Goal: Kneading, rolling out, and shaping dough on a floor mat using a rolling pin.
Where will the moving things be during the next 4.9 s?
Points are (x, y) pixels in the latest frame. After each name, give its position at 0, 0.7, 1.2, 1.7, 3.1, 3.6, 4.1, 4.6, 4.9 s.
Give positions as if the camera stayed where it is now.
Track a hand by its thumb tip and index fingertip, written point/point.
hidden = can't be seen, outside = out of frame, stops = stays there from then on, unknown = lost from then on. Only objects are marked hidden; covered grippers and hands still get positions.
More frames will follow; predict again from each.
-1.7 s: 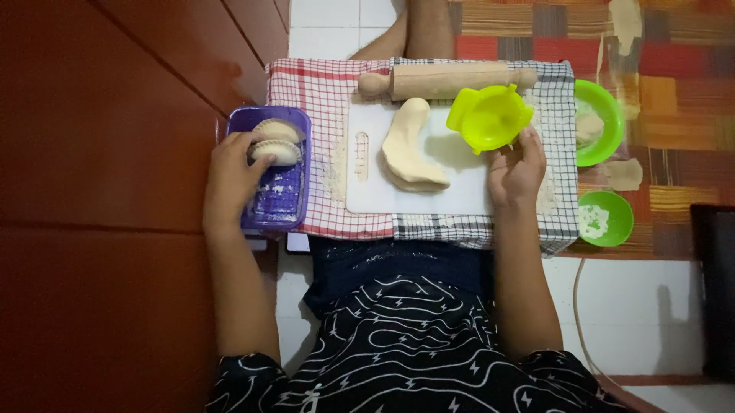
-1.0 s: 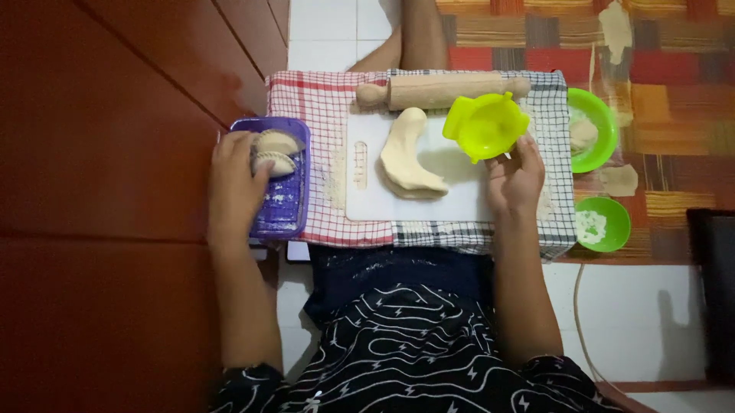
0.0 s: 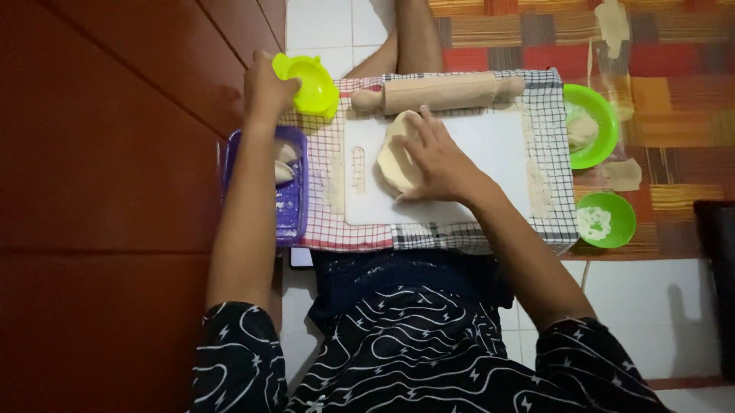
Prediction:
yellow plastic dumpling mold: (308, 87) (297, 99) (278, 94) stops
large lump of pale dough: (399, 155) (395, 157) (388, 160) (394, 151) (383, 156) (365, 149) (397, 139) (385, 145) (389, 133)
left hand: (295, 83)/(275, 58) (278, 98)/(261, 88) (322, 113)/(306, 101) (408, 159)/(389, 128) (408, 158)/(380, 120) (341, 114)/(347, 114) (395, 147)/(388, 107) (358, 114)/(370, 111) (392, 127)/(376, 97)
right hand: (400, 211)/(392, 138) (393, 194)/(392, 141) (391, 195)/(381, 136) (392, 178)/(393, 137) (384, 168)/(377, 145) (398, 197)/(376, 135) (400, 141)/(396, 121) (398, 171)/(388, 120) (396, 144)/(393, 117)

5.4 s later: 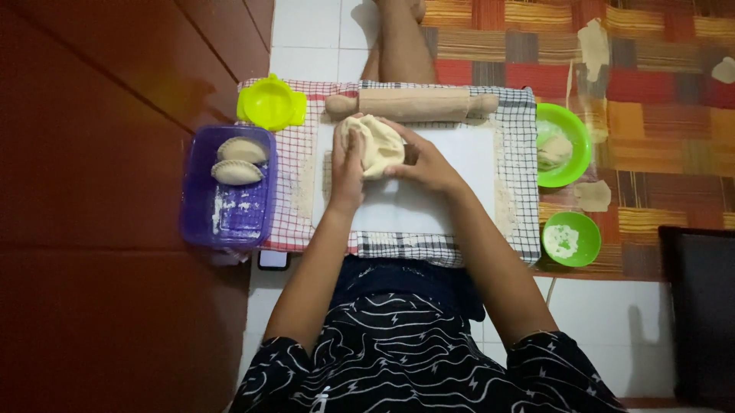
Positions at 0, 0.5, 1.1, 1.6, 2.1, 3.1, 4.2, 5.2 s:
large lump of pale dough: (374, 146) (378, 144) (378, 142) (388, 142) (399, 145) (384, 161) (379, 159) (359, 158)
left hand: (352, 125)/(344, 111) (387, 144)/(361, 114) (383, 155)/(358, 115) (404, 166)/(369, 115) (399, 172)/(395, 122) (378, 169)/(374, 127) (378, 142)/(372, 125) (345, 130)/(351, 120)
right hand: (382, 175)/(379, 116) (389, 146)/(389, 129) (375, 167)/(375, 128) (388, 153)/(386, 129) (395, 145)/(395, 125) (397, 152)/(386, 126) (379, 164)/(376, 154) (384, 166)/(363, 124)

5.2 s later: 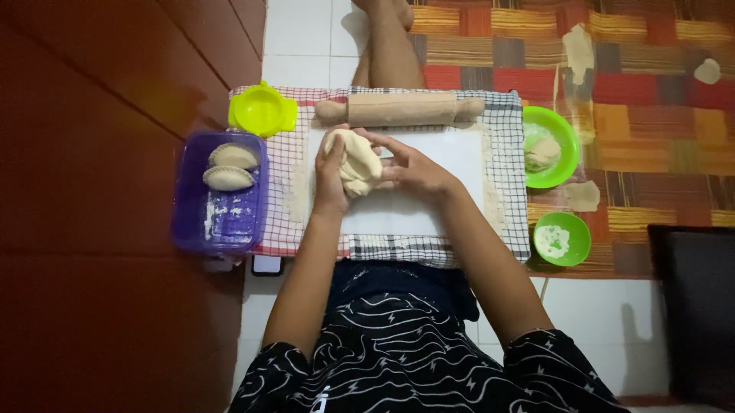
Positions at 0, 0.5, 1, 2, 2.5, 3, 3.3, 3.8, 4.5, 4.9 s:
large lump of pale dough: (354, 162) (373, 164) (377, 166) (381, 170) (380, 167) (387, 165) (389, 162) (386, 163) (381, 162) (372, 147)
left hand: (339, 135)/(345, 124) (348, 143)/(374, 127) (357, 141)/(384, 138) (355, 149)/(395, 143) (365, 158)/(370, 114) (374, 156)/(382, 129) (370, 159)/(383, 134) (385, 159)/(383, 138) (380, 167)/(378, 131) (378, 154)/(362, 115)
right hand: (378, 170)/(357, 128) (377, 174)/(371, 139) (378, 163)/(370, 136) (378, 157)/(373, 141) (378, 166)/(372, 141) (406, 134)/(377, 135) (401, 143)/(384, 127) (408, 143)/(379, 133) (394, 157)/(393, 109) (375, 159)/(366, 140)

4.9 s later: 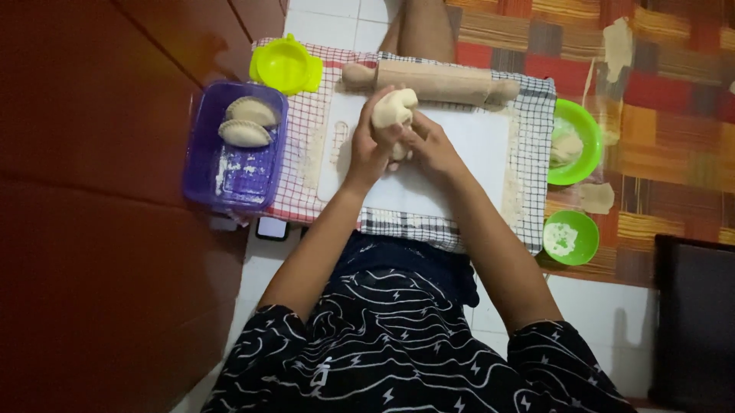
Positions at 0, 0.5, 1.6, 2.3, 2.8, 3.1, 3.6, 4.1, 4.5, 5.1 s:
large lump of pale dough: (394, 119) (396, 133) (394, 128) (393, 128) (381, 132) (379, 133) (393, 137) (394, 139) (399, 141) (403, 140)
left hand: (401, 126)/(388, 84) (391, 121)/(378, 79) (393, 120)/(389, 94) (397, 119)/(393, 95) (369, 113)/(389, 95) (367, 107)/(384, 96) (388, 130)/(398, 104) (370, 126)/(398, 101) (368, 125)/(408, 109) (389, 131)/(403, 96)
right hand: (396, 132)/(388, 112) (413, 136)/(391, 120) (413, 125)/(396, 108) (405, 131)/(390, 104) (410, 130)/(393, 99) (409, 135)/(390, 119) (392, 144)/(393, 119) (393, 135)/(388, 123) (395, 138)/(389, 124) (399, 129)/(393, 116)

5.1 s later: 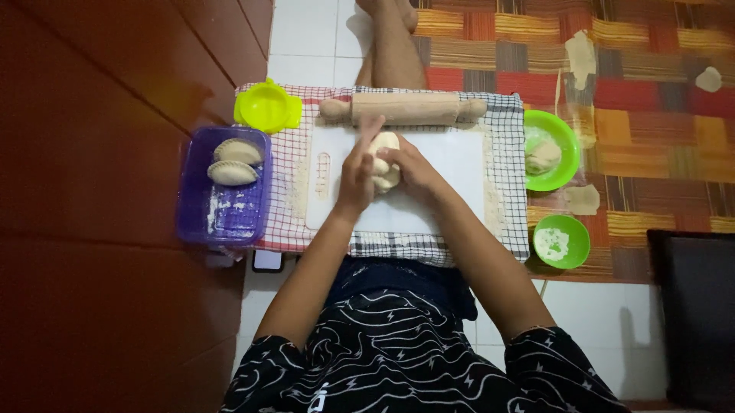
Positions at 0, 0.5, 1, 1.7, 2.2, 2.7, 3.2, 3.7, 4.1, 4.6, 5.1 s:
large lump of pale dough: (385, 161) (385, 151) (379, 157) (378, 160) (376, 159) (374, 161) (362, 164) (367, 157) (376, 165) (372, 173) (377, 172)
left hand: (369, 155)/(381, 120) (393, 158)/(377, 127) (377, 148)/(378, 126) (376, 144)/(379, 125) (370, 139)/(377, 128) (378, 147)/(372, 128) (331, 137)/(352, 126) (348, 154)/(363, 120) (353, 145)/(379, 135) (344, 140)/(375, 144) (373, 150)/(386, 150)
right hand: (380, 151)/(374, 139) (383, 148)/(381, 122) (408, 134)/(371, 146) (377, 170)/(370, 157) (370, 183)/(369, 156) (373, 180)/(366, 161) (386, 176)/(369, 124) (371, 176)/(363, 138) (375, 176)/(369, 141) (380, 171)/(365, 151) (376, 176)/(369, 151)

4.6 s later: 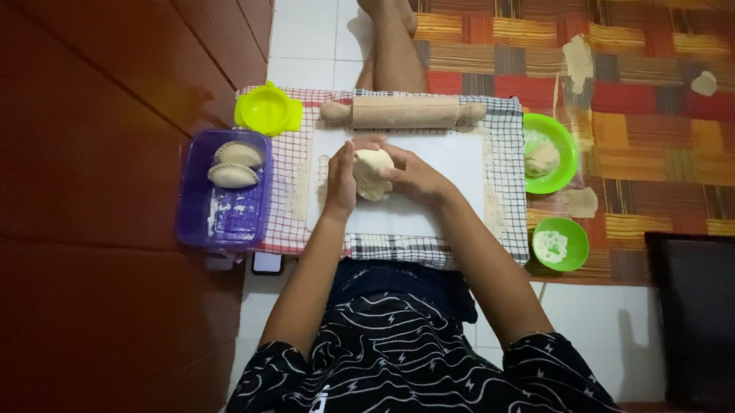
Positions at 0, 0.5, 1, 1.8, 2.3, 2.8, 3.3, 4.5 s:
large lump of pale dough: (372, 173) (377, 173) (377, 171) (375, 172) (355, 167) (365, 159) (379, 161) (397, 162)
left hand: (345, 141)/(375, 144) (373, 150)/(386, 151) (378, 157)/(379, 123) (376, 154)/(380, 143) (329, 141)/(340, 140) (338, 156)/(361, 127) (391, 171)/(380, 130) (412, 194)/(391, 131)
right hand: (380, 172)/(365, 151) (376, 176)/(369, 151) (380, 153)/(365, 141) (372, 173)/(372, 129) (375, 182)/(362, 146) (371, 177)/(365, 139) (377, 160)/(377, 144) (402, 132)/(383, 147)

